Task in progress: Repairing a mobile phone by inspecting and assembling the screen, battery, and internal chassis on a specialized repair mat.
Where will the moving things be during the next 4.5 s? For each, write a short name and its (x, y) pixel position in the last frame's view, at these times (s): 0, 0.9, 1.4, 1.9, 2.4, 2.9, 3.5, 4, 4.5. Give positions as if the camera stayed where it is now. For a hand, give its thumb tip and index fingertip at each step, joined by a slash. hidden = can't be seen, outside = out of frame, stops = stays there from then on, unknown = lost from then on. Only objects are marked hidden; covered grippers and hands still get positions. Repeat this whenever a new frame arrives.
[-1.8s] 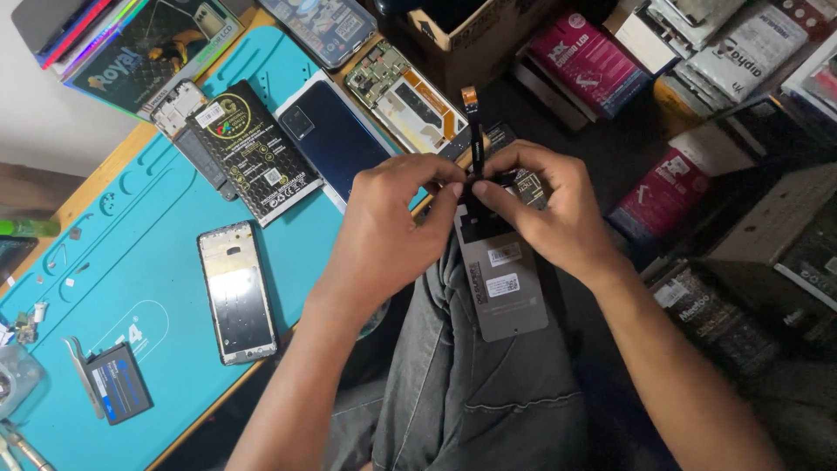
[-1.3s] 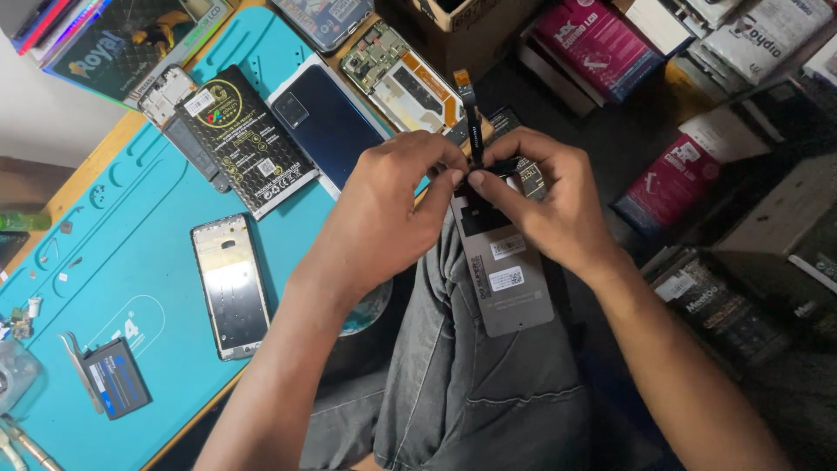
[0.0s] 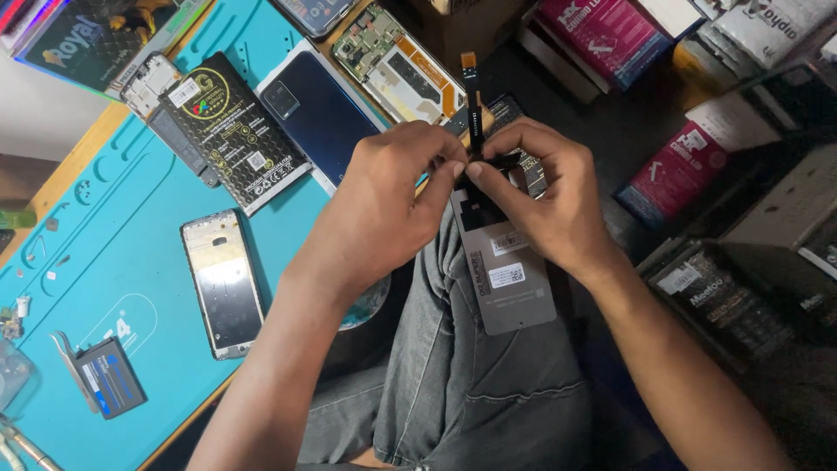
grey phone screen panel with flex cable: (502, 254) (504, 251) (507, 258) (514, 259) (511, 261) (495, 269) (302, 373) outside outside
left hand: (448, 171)/(457, 166) (468, 178)/(481, 164) (497, 180)/(508, 159) (518, 212)/(534, 190) (475, 252)/(478, 239) (331, 353)/(322, 329) outside/(282, 434) outside outside/(109, 444)
right hand: (474, 173)/(481, 166) (486, 181)/(479, 149) (483, 189)/(477, 149) (490, 183)/(486, 151) (490, 193)/(488, 156) (511, 247)/(508, 217) (344, 353)/(341, 308) (214, 422)/(222, 405) outside

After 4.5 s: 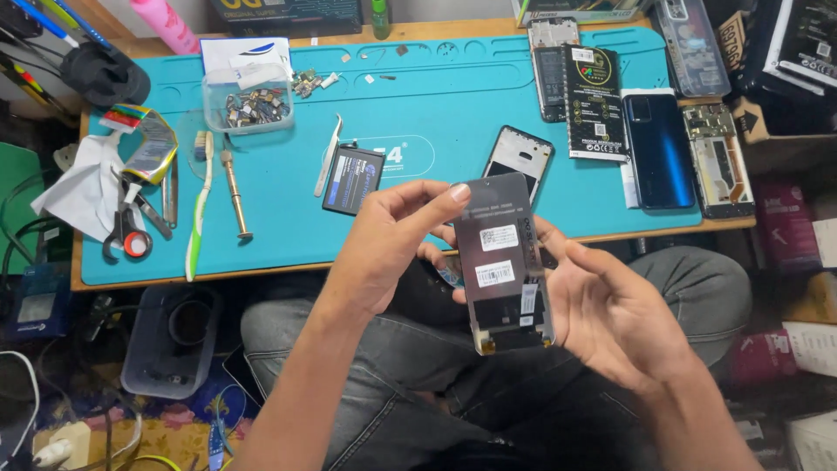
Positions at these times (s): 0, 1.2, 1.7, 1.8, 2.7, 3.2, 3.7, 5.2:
grey phone screen panel with flex cable: (501, 263) (496, 244) (583, 157) (609, 137) (611, 161) (576, 173) (537, 215) (525, 215)
left hand: (457, 196)/(470, 198) (474, 242)/(482, 229) (424, 241)/(429, 219) (424, 252)/(428, 232) (550, 241)/(543, 232) (466, 194)/(488, 195) (523, 227)/(519, 171) (533, 227)/(511, 165)
right hand: (569, 246)/(499, 207) (549, 253)/(508, 214) (600, 207)/(590, 203) (624, 198)/(625, 163) (646, 195)/(628, 128) (640, 239)/(607, 131) (554, 308)/(555, 154) (573, 307)/(551, 169)

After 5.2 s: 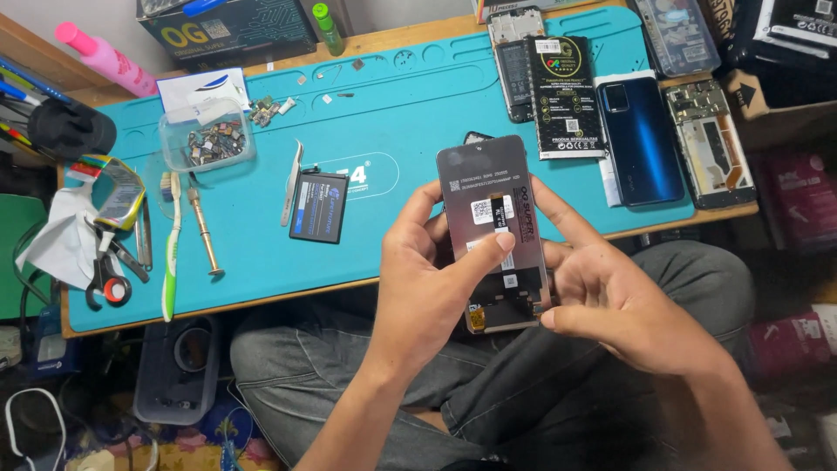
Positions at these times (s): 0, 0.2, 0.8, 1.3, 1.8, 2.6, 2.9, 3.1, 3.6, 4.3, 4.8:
grey phone screen panel with flex cable: (494, 233) (496, 232) (497, 230) (496, 226) (505, 212) (474, 228) (388, 229) (390, 236) (380, 258) (373, 246) (394, 197)
black and silver phone chassis frame: (481, 204) (481, 204) (481, 204) (481, 204) (481, 204) (481, 204) (481, 204) (481, 204) (481, 204) (460, 185) (471, 195)
left hand: (501, 246)/(478, 182) (502, 245)/(479, 179) (504, 244)/(481, 179) (504, 243)/(480, 177) (490, 304)/(478, 220) (446, 260)/(463, 229) (360, 245)/(383, 233) (357, 240)/(378, 240) (349, 261)/(370, 265) (343, 257)/(364, 247) (363, 213)/(396, 188)
right hand: (548, 325)/(520, 182) (528, 338)/(522, 175) (521, 326)/(529, 174) (520, 323)/(534, 168) (527, 306)/(548, 158) (510, 303)/(498, 174) (548, 221)/(544, 146) (551, 204)/(541, 157) (545, 190)/(445, 177) (524, 218)/(470, 157) (515, 224)/(476, 186)

